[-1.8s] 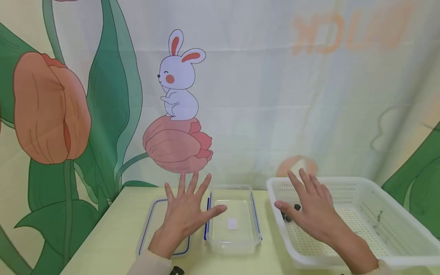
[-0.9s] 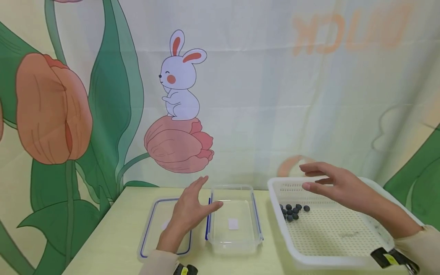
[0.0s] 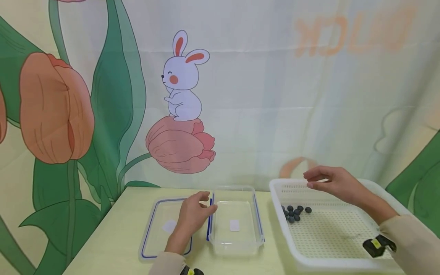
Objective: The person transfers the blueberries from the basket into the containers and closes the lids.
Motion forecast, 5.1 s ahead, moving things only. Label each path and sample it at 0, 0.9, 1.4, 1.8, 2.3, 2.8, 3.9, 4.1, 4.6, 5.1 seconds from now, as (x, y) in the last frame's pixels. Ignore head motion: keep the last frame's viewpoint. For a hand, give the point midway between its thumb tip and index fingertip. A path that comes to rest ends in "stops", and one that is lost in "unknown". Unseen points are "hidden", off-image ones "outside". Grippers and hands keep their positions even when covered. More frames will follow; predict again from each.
blueberry: (308, 209) (308, 209) (308, 209) (308, 209) (307, 211) (307, 207) (292, 176) (289, 176) (275, 181) (256, 191)
right hand: (299, 178) (296, 188) (298, 194) (300, 199) (300, 205) (299, 202) (288, 174) (286, 173) (273, 178) (254, 188)

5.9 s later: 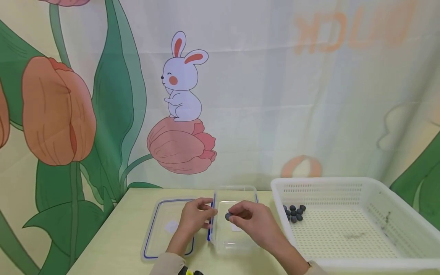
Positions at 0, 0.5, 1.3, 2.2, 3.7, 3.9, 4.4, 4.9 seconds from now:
blueberry: (228, 216) (221, 232) (220, 242) stops
right hand: (227, 210) (220, 225) (222, 220) (249, 192) (285, 187) (286, 191) (289, 195) (292, 200)

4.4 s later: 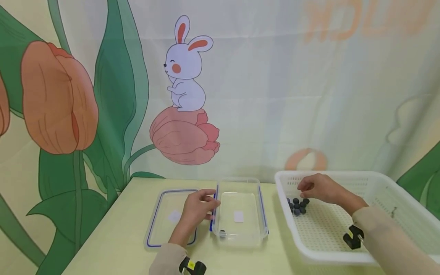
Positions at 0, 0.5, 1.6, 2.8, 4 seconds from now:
blueberry: (306, 201) (305, 202) (302, 185) (262, 195) (238, 228)
right hand: (293, 189) (296, 193) (294, 182) (258, 192) (235, 218)

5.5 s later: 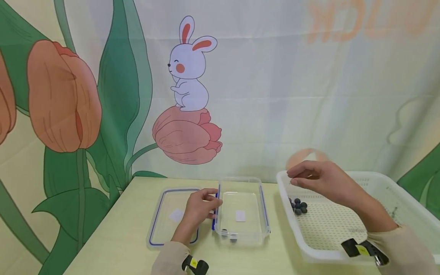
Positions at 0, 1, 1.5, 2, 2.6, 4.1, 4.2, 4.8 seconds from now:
blueberry: (304, 210) (304, 210) (304, 210) (304, 214) (304, 200) (266, 194) (262, 197) (245, 218)
right hand: (285, 177) (293, 188) (296, 200) (298, 206) (297, 194) (265, 190) (261, 193) (243, 213)

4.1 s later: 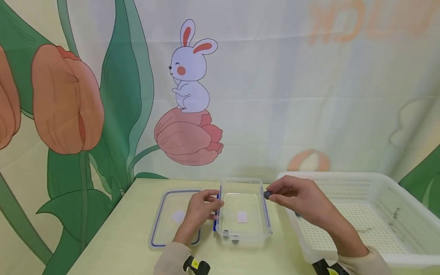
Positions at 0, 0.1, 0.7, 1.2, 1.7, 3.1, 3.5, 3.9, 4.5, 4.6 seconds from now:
blueberry: (267, 195) (263, 198) (246, 219) (245, 227) (241, 237) stops
right hand: (265, 191) (262, 194) (244, 214) (243, 220) (246, 216) (296, 173) (296, 178) (299, 187) (299, 198) (299, 199)

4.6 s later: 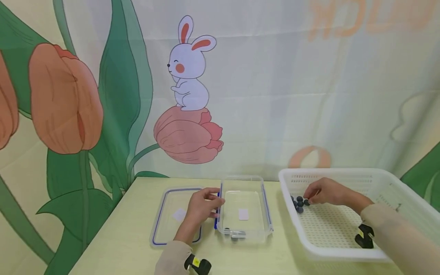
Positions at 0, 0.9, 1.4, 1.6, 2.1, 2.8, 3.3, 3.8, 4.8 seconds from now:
blueberry: (307, 202) (310, 197) (299, 180) (296, 177) (289, 177) (264, 202) (255, 221) (254, 225) (252, 233)
right hand: (300, 196) (301, 192) (293, 177) (291, 174) (284, 175) (261, 199) (250, 215) (250, 218) (278, 191)

